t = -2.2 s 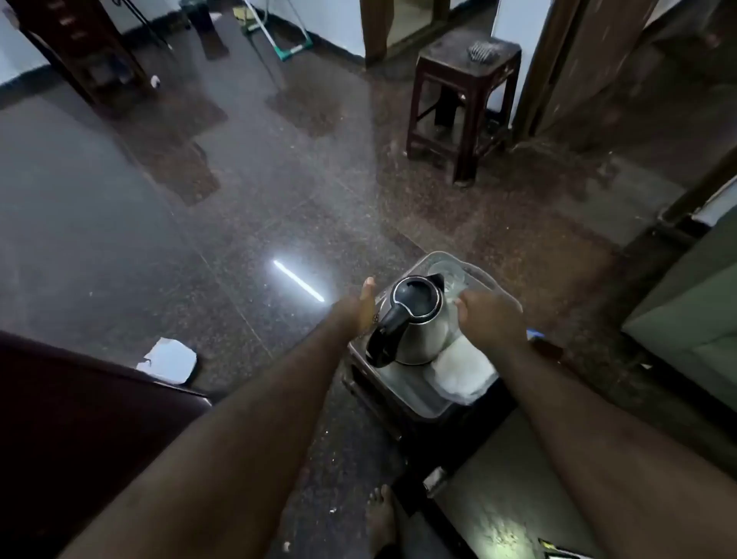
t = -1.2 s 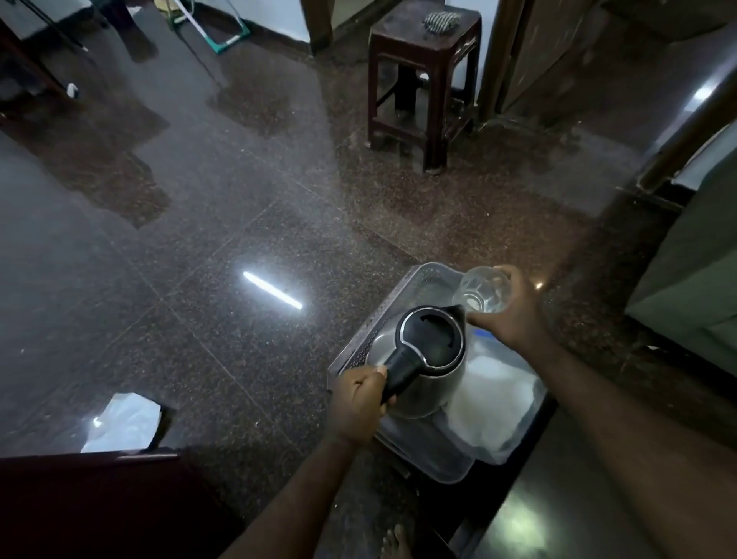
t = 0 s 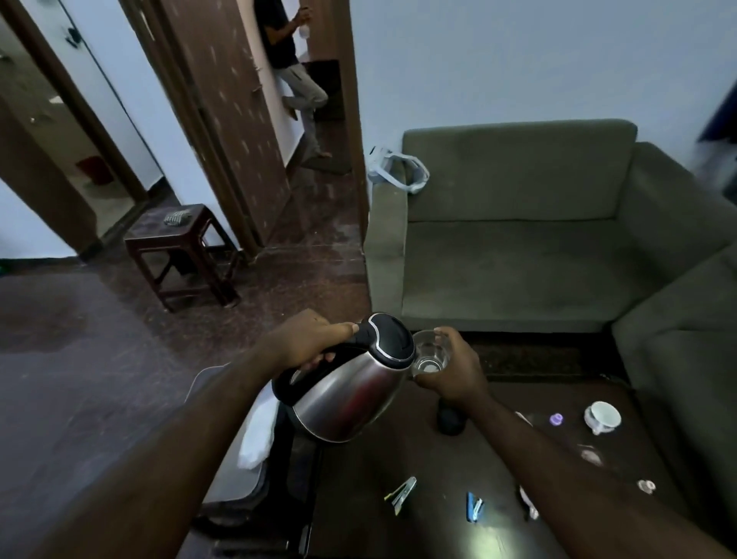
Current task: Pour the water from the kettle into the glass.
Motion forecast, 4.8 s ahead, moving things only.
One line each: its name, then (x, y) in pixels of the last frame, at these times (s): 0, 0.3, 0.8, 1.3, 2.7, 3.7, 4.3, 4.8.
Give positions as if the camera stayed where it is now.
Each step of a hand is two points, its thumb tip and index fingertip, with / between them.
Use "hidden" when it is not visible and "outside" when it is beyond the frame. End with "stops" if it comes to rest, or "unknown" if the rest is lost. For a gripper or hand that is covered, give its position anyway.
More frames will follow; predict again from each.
steel kettle with black handle: (349, 383) (368, 375) (357, 366) (337, 355) (316, 342) (324, 352) (350, 377) (360, 367)
clear drinking glass: (430, 353) (442, 360) (436, 356) (428, 361) (429, 371) (426, 365) (431, 361) (421, 376)
left hand: (357, 324)/(332, 359) (392, 318)/(358, 349) (392, 309)/(355, 337) (379, 288)/(344, 320) (367, 274)/(319, 302) (365, 287)/(319, 319) (350, 323)/(330, 359) (338, 359)/(342, 386)
right hand: (413, 382)/(429, 334) (428, 386)/(439, 342) (420, 375)/(434, 340) (415, 388)/(428, 350) (417, 393)/(434, 354) (408, 386)/(430, 346) (414, 387)/(435, 342) (408, 396)/(428, 363)

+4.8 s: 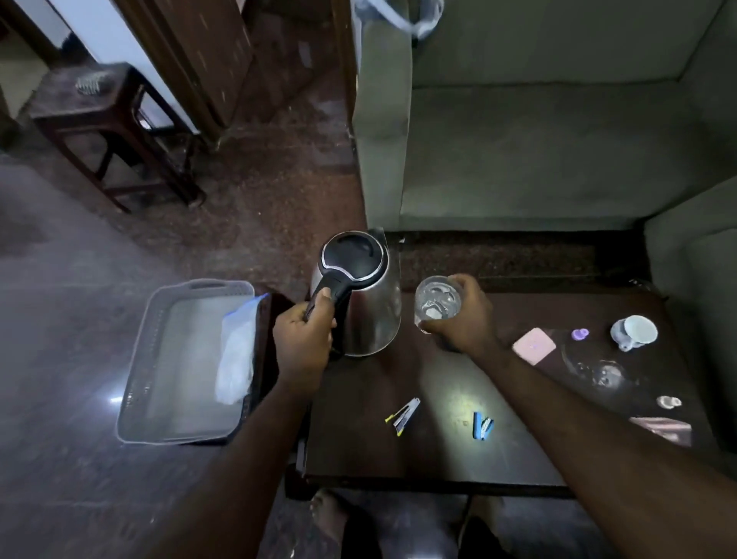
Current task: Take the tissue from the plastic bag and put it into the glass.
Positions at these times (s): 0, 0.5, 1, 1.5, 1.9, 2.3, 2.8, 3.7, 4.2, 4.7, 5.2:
steel kettle with black handle: (356, 294) (358, 312) (358, 319) (358, 320) (359, 328) stops
clear drinking glass: (438, 302) (417, 323) (414, 332) stops
clear plastic bag with blue zip: (237, 349) (237, 349) (237, 349) (237, 349) (237, 349) (237, 349) (237, 349) (237, 349) (194, 324) (332, 242) (556, 227)
white tissue: (235, 362) (235, 362) (235, 362) (235, 362) (235, 362) (235, 362) (235, 362) (235, 362) (192, 337) (314, 256) (527, 229)
left hand: (324, 291)/(333, 328) (346, 326)/(349, 351) (348, 335)/(354, 357) (349, 338)/(357, 358) (346, 351)/(329, 346) (287, 346)/(239, 302) (216, 395)/(131, 361) (200, 383)/(160, 357) (181, 347)/(181, 377) (305, 288)/(311, 264) (510, 255)/(477, 211)
right hand: (420, 327)/(447, 283) (402, 337)/(422, 307) (403, 350)/(418, 315) (401, 352)/(419, 314) (387, 341)/(426, 291) (365, 332)/(387, 269) (266, 357)/(268, 286) (241, 349)/(233, 311) (213, 321)/(179, 285) (362, 286)/(406, 172) (674, 232)/(657, 209)

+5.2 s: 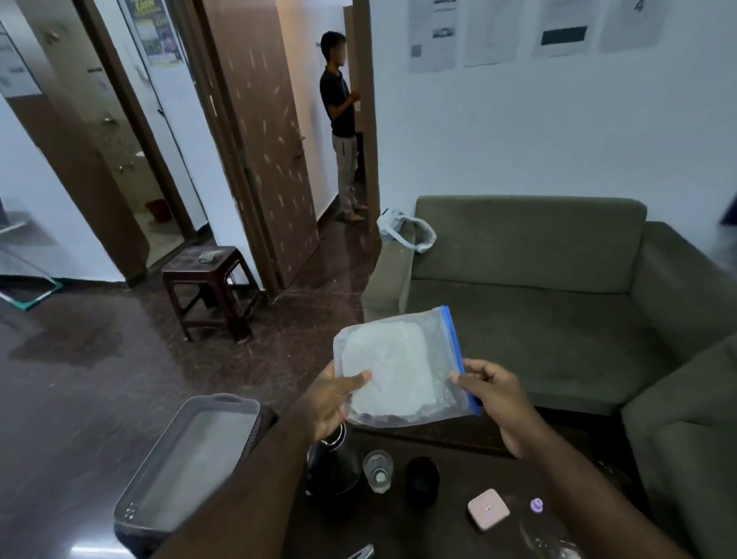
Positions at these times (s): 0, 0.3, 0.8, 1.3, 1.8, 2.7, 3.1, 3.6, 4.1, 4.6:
clear plastic bag with blue zip: (403, 369) (410, 374) (395, 406) (412, 476) (412, 529) (377, 543) stops
white tissue: (389, 368) (395, 374) (384, 401) (405, 470) (411, 522) (437, 530) (413, 523) stops
left hand: (373, 378)/(371, 357) (375, 380)/(371, 364) (367, 401)/(368, 391) (387, 467)/(389, 456) (386, 520)/(390, 510) (361, 519)/(338, 505) (403, 514)/(405, 504) (400, 509)/(397, 479) (401, 524)/(404, 496) (401, 527)/(395, 520)
right hand: (452, 377)/(455, 367) (462, 387)/(467, 405) (441, 404)/(438, 395) (448, 478)/(438, 471) (420, 519)/(421, 512) (438, 529)/(441, 513) (416, 516)/(422, 508) (428, 520)/(441, 495) (418, 531)/(420, 509) (425, 526)/(430, 519)

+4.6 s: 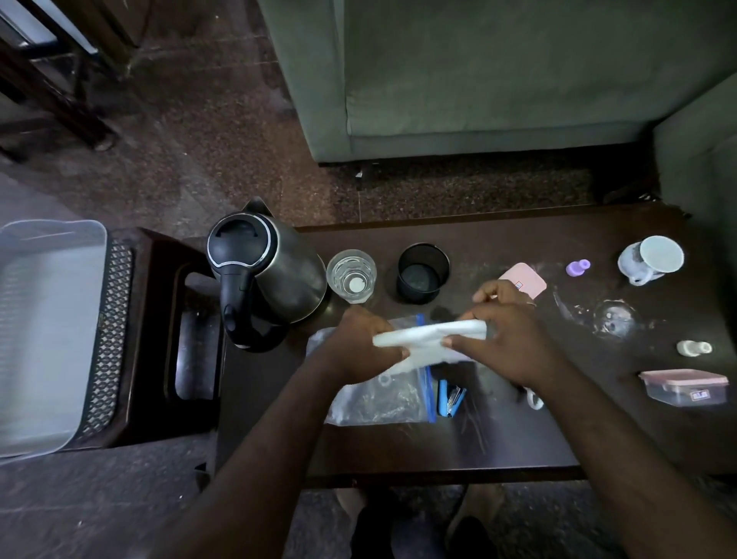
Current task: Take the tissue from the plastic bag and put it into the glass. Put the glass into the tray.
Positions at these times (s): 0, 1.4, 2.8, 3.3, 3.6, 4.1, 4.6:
white tissue: (428, 341) (427, 255) (424, 270) stops
white cup: (536, 394) (536, 394) (536, 394) (536, 394) (536, 394) (556, 373) (596, 326)
left hand: (408, 353)/(396, 343) (409, 287)/(413, 301) (409, 277)/(408, 281) (488, 329)/(472, 250) (569, 366)/(555, 273) (563, 398)/(566, 355) (590, 331)/(604, 309)
right hand: (448, 342)/(455, 332) (441, 249)/(445, 225) (471, 276)/(466, 286) (528, 346)/(579, 298) (611, 368)/(673, 318) (625, 366)/(659, 332) (641, 262)/(674, 220)

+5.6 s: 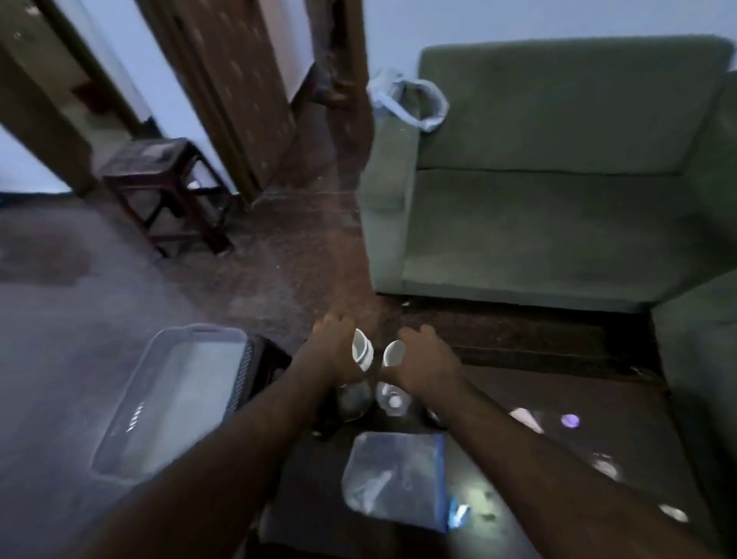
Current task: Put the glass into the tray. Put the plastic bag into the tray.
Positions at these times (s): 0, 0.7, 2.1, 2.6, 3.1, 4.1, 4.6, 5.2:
clear plastic bag with blue zip: (396, 478) (396, 478) (396, 478) (396, 478) (390, 479) (260, 447) (198, 364) (215, 382)
white cup: (358, 349) (158, 433) (162, 446) stops
white cup: (397, 355) (176, 422) (191, 445) stops
left hand: (371, 363)/(351, 336) (154, 452)/(158, 418) (335, 462)/(336, 413) (386, 462)/(400, 443) (393, 442)/(389, 449) (223, 453)/(225, 435) (173, 394)/(169, 393) (220, 396)/(215, 374)
right hand: (374, 375)/(399, 349) (150, 440)/(181, 410) (355, 461)/(388, 422) (396, 510)/(406, 475) (410, 503)/(458, 489) (298, 424)/(293, 420) (210, 339)/(209, 325) (220, 373)/(217, 367)

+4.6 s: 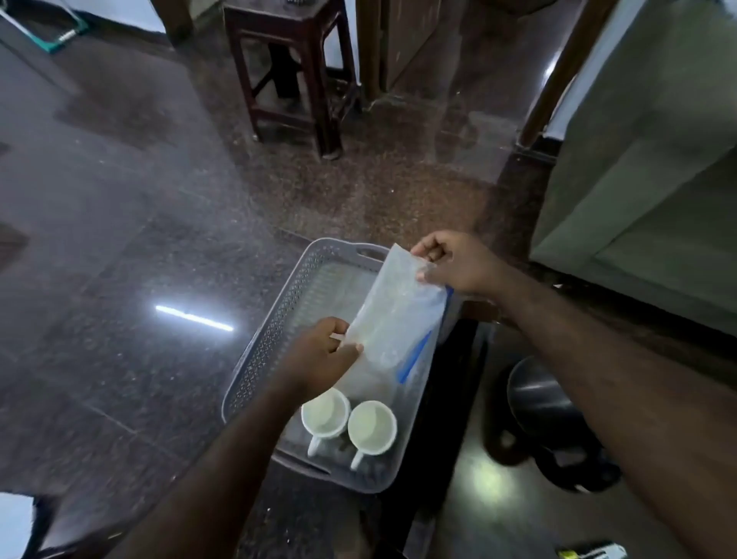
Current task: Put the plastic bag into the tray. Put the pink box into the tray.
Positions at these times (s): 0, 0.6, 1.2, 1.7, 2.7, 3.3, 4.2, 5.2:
clear plastic bag with blue zip: (397, 313) (386, 336) (389, 349) (389, 349) (389, 349) hidden hidden hidden
left hand: (358, 349)/(350, 344) (400, 362)/(387, 324) (562, 435)/(534, 419) outside outside outside/(615, 549) outside outside
right hand: (421, 280)/(418, 257) (396, 325)/(387, 314) (591, 433)/(617, 353) unknown

